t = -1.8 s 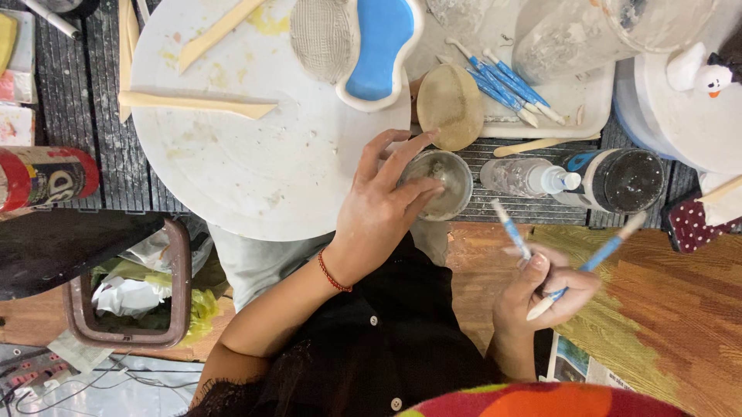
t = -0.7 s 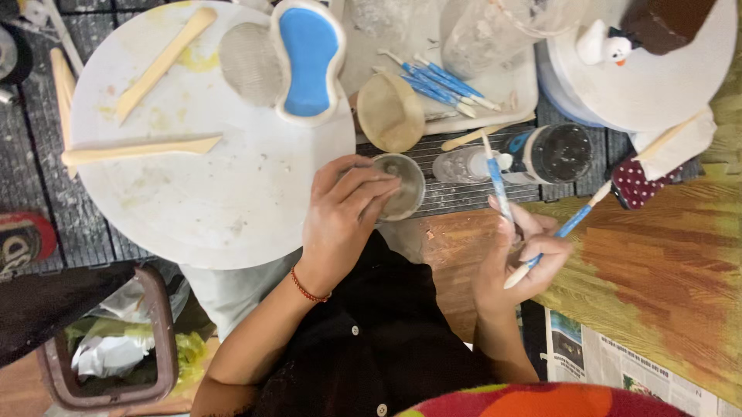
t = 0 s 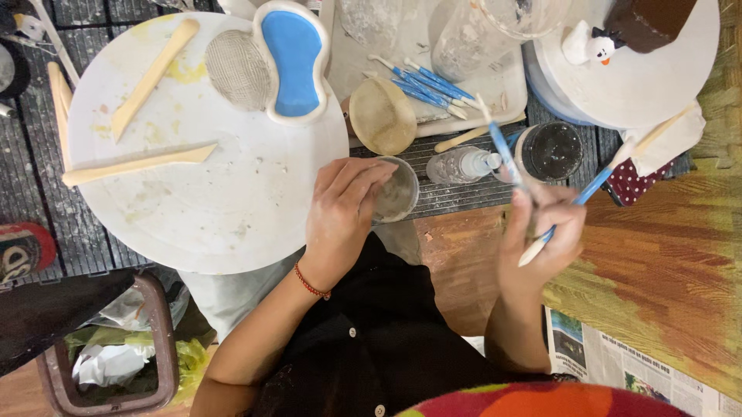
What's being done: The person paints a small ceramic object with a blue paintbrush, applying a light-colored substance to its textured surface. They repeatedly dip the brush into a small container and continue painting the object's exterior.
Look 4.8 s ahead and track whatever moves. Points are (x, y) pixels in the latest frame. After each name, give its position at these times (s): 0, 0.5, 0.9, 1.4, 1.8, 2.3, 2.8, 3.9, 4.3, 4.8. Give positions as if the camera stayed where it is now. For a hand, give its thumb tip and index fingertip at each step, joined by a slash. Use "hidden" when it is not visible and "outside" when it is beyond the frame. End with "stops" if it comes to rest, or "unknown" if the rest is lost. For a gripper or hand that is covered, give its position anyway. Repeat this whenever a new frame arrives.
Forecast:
blue sculpting tool with a broad white tip: (576, 204) (571, 126) (619, 168) (573, 123) (564, 117) (489, 240) (492, 239) (464, 217) (457, 221) (445, 230)
blue sculpting tool with thin white tips: (502, 147) (483, 115) (512, 138) (475, 115) (416, 131) stops
left hand: (380, 183)/(389, 166) (394, 189)/(383, 185) (386, 184)/(382, 175) (380, 183)/(384, 172) (399, 225)/(396, 159) (389, 232)/(383, 158) (385, 230)/(396, 166) (386, 221)/(418, 183) (384, 220)/(413, 178) (381, 218)/(409, 173)
right hand: (522, 183)/(536, 215) (508, 133)/(544, 158) (568, 164)/(593, 189) (514, 138)/(542, 158) (500, 128)/(532, 151) (485, 251)/(487, 231) (486, 233)/(483, 230) (456, 207)/(451, 218) (454, 212)/(449, 220) (443, 221)/(435, 227)

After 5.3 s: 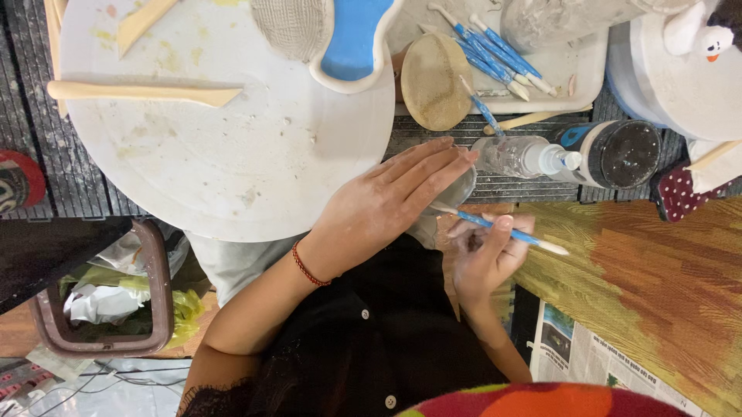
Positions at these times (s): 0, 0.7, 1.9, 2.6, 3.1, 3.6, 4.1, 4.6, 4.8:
blue sculpting tool with a broad white tip: (496, 228) (488, 240) (469, 225) (503, 206) (488, 216) (484, 224) (504, 204) (493, 206) (512, 199)
left hand: (425, 200)/(471, 150) (424, 195)/(467, 146) (422, 193)/(460, 138) (426, 219)/(458, 132) (431, 216)/(454, 131) (428, 218)/(452, 132) (427, 217)/(452, 133) (432, 214)/(452, 132) (428, 220)/(452, 134)
right hand: (504, 222)/(490, 225) (487, 237)/(482, 231) (455, 211)/(457, 216) (486, 187)/(507, 195) (463, 193)/(485, 197) (460, 207)/(483, 208) (477, 192)/(499, 189) (475, 188)/(493, 191) (500, 186)/(515, 192)

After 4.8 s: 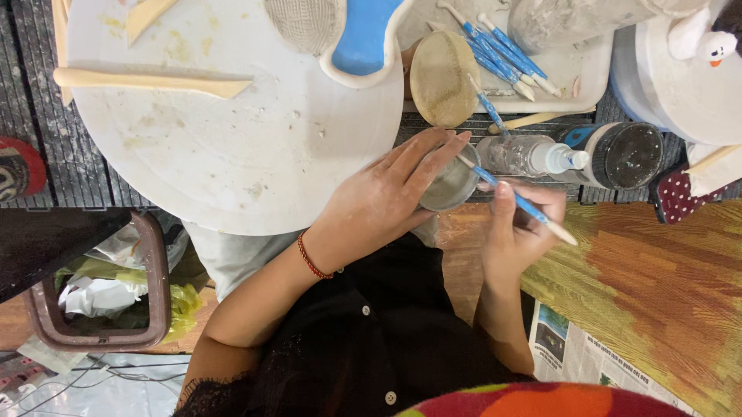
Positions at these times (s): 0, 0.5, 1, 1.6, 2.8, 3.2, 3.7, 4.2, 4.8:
blue sculpting tool with a broad white tip: (516, 199) (486, 208) (507, 210) (509, 221) (484, 219) (525, 224) (527, 237) (513, 237) (515, 238)
small clear cup of clay slip: (449, 176) (447, 176) (447, 175) (444, 172) (439, 172) (431, 172) stops
left hand: (432, 218)/(461, 132) (439, 213)/(459, 131) (439, 217)/(460, 129) (434, 222)/(460, 133) (412, 215)/(431, 136) (411, 213)/(413, 164) (386, 227)/(388, 211) (345, 135)/outside (349, 135)/outside
right hand: (504, 186)/(519, 192) (468, 187)/(485, 193) (502, 189)/(514, 197) (503, 202)/(514, 213) (461, 195)/(471, 203) (535, 210)/(536, 220) (552, 228)/(546, 229) (535, 233)/(529, 228) (534, 229)/(530, 227)

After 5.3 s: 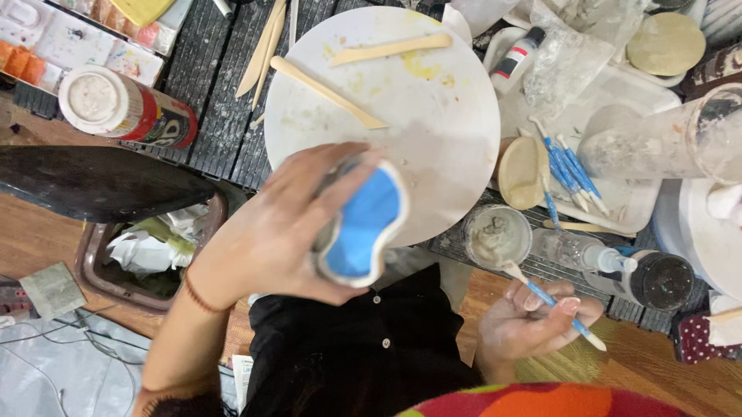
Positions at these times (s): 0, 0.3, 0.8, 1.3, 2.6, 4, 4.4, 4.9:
blue sculpting tool with a broad white tip: (553, 305) (520, 267) (516, 266) (602, 313) (599, 322) (573, 333) (565, 319) (562, 316)
white and blue ceramic piece with a textured disc: (359, 222) (373, 246) (429, 249) (496, 291) (500, 292) (465, 311) (457, 305) (456, 303)
left hand: (366, 292)/(373, 161) (367, 312)/(387, 216) (400, 288)/(442, 268) (388, 230)/(339, 139) (419, 252)/(404, 147) (435, 178)/(439, 129) (435, 183)/(432, 114) (439, 188)/(423, 103)
right hand: (555, 298)/(562, 300) (518, 286)/(512, 270) (473, 254)/(506, 263) (562, 286)/(591, 322) (563, 294)/(586, 327) (531, 311)/(565, 337) (520, 300)/(557, 326) (517, 297)/(554, 324)

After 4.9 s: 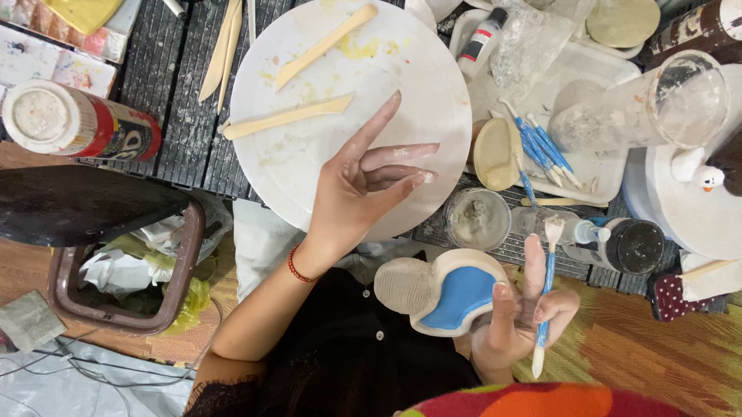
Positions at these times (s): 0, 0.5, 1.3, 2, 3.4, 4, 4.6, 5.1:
blue sculpting tool with a broad white tip: (546, 297) (541, 298) (533, 292) (528, 291) (525, 291) stops
white and blue ceramic piece with a textured disc: (444, 292) (441, 293) (437, 290) (433, 290) stops
left hand: (416, 181)/(392, 95) (425, 177)/(407, 86) (420, 172)/(380, 83) (423, 168)/(398, 108) (418, 176)/(427, 111) (419, 175)/(441, 121) (414, 177)/(442, 124) (423, 169)/(440, 126)
right hand: (502, 282)/(539, 305) (498, 283)/(535, 306) (494, 275)/(529, 293) (486, 279)/(521, 297) (482, 274)/(520, 292) stops

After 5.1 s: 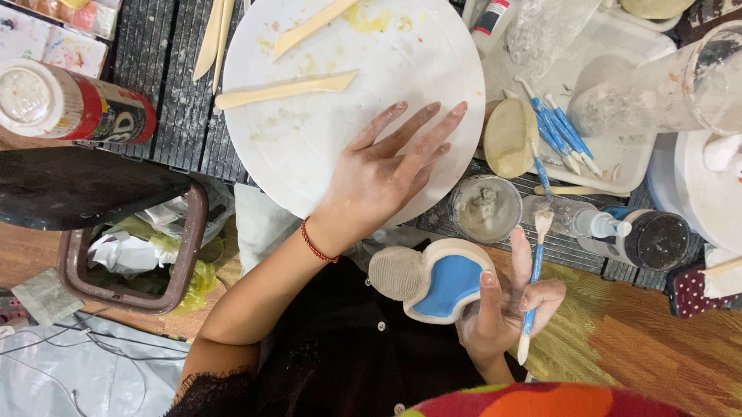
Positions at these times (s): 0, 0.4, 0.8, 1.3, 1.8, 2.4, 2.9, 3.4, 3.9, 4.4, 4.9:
left hand: (431, 156)/(450, 110) (422, 170)/(438, 110) (422, 172)/(446, 114) (422, 166)/(446, 115) (424, 170)/(448, 118) (422, 168)/(416, 85) (408, 187)/(421, 91) (429, 186)/(427, 95) (424, 175)/(445, 102) (431, 173)/(472, 130) (425, 161)/(470, 120)

